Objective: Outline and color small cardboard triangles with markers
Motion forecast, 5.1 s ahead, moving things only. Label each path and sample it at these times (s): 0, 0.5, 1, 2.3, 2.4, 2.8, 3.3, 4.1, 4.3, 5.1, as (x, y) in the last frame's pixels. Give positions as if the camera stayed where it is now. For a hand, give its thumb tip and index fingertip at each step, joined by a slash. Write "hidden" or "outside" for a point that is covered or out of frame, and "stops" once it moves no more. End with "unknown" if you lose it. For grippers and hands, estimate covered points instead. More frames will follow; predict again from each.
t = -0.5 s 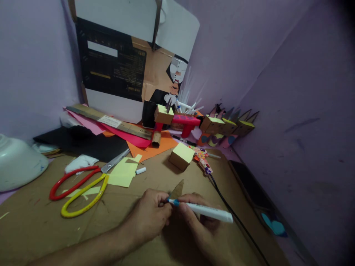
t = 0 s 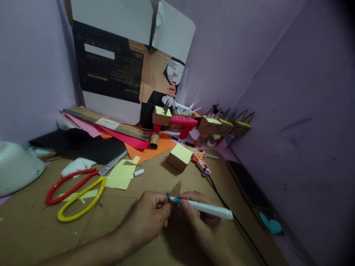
white marker with blue tip: (201, 207) (207, 201) (206, 202) (209, 196) (207, 198) (210, 194) (210, 195) (208, 199) (217, 195) (220, 193)
right hand: (182, 202)/(178, 202) (188, 194)/(185, 192) (187, 196)/(184, 194) (192, 188)/(189, 187) (189, 191)/(187, 189) (193, 186)/(191, 184) (193, 187)/(190, 185) (192, 192)/(189, 191) (200, 187)/(197, 186) (203, 184)/(199, 184)

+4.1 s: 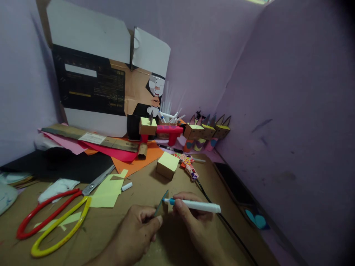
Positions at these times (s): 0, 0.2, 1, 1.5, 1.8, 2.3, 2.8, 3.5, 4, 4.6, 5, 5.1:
white marker with blue tip: (193, 205) (201, 200) (204, 197) (203, 197) (202, 196) (197, 199) (199, 198) (197, 197) (197, 198) (196, 200) (202, 196) (203, 196)
right hand: (177, 200)/(175, 199) (185, 194)/(183, 193) (188, 191)/(185, 191) (187, 190)/(184, 184) (188, 190)/(184, 185) (181, 194)/(178, 190) (184, 193)/(180, 190) (183, 192)/(178, 193) (183, 192)/(178, 198) (185, 196)/(180, 202) (189, 192)/(184, 192) (188, 192)/(183, 192)

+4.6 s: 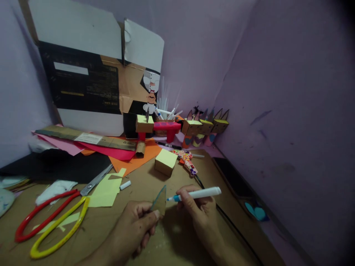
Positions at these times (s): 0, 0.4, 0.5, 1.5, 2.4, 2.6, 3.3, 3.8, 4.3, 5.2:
white marker with blue tip: (195, 195) (200, 191) (201, 191) (195, 193) (197, 199) (202, 232) outside (193, 99) (43, 155) (192, 182)
small cardboard triangle: (161, 201) (160, 198) (161, 198) (161, 199) (153, 191) (153, 191) (154, 195) (155, 204) (155, 200) (155, 193)
clear plastic bag: hidden hidden hidden hidden (304, 233) (304, 233) (279, 195) (120, 98) outside (47, 165)
left hand: (164, 208)/(154, 226) (163, 205)/(155, 224) (163, 205)/(155, 223) (163, 206)/(155, 225) (157, 200)/(151, 217) (157, 198)/(149, 217) (159, 201)/(150, 221) (161, 212)/(152, 226) (147, 214)/(147, 216) (158, 200)/(153, 219)
right hand: (183, 192)/(178, 198) (187, 188)/(182, 188) (186, 187)/(182, 188) (181, 190)/(177, 189) (180, 194)/(173, 187) (200, 198)/(192, 192) (331, 205)/outside (168, 89)/(187, 93) (33, 171)/(35, 165) (190, 180)/(184, 176)

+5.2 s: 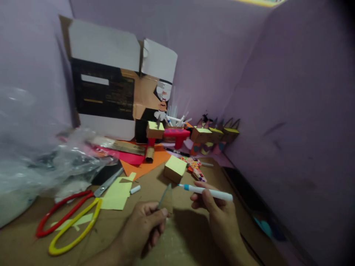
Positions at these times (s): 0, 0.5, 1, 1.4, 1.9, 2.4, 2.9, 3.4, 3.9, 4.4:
white marker with blue tip: (206, 192) (210, 201) (207, 200) (211, 200) (208, 198) (210, 197) (209, 200) (209, 206) (208, 209) (206, 211)
small cardboard triangle: (167, 200) (173, 205) stops
left hand: (171, 208)/(165, 227) (176, 214)/(169, 232) stops
right hand: (203, 191)/(197, 185) (207, 197)/(201, 195) (202, 197)/(197, 194) (208, 196)/(201, 195) (203, 195)/(199, 193) (205, 194)/(200, 192) (205, 196)/(199, 194) (205, 199)/(199, 203) (204, 201)/(198, 209) (202, 203)/(196, 212)

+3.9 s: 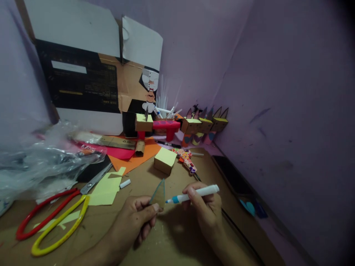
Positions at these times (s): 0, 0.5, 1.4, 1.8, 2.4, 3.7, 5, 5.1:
right hand: (189, 188)/(184, 197) (187, 190)/(182, 199) (186, 190)/(182, 199) (188, 189)/(182, 197) (186, 193)/(181, 201) (186, 191)/(181, 200) (189, 185)/(183, 191) (191, 185)/(185, 190)

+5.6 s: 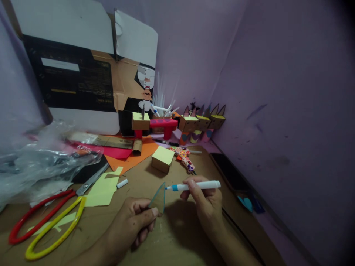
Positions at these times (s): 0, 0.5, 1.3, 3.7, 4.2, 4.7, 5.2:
white marker with blue tip: (194, 186) (195, 184) (197, 183) (70, 24) (82, 91) (205, 184) (198, 186)
small cardboard triangle: (160, 198) (160, 199) (160, 199) hidden hidden (166, 193) (162, 193)
white plastic bag: hidden hidden hidden (87, 101) (82, 131) stops
right hand: (190, 180)/(184, 184) (191, 178)/(185, 182) (194, 178)/(188, 180) (49, 60)/(64, 58) (65, 104)/(71, 88) (205, 179)/(191, 175) (192, 182)/(188, 181)

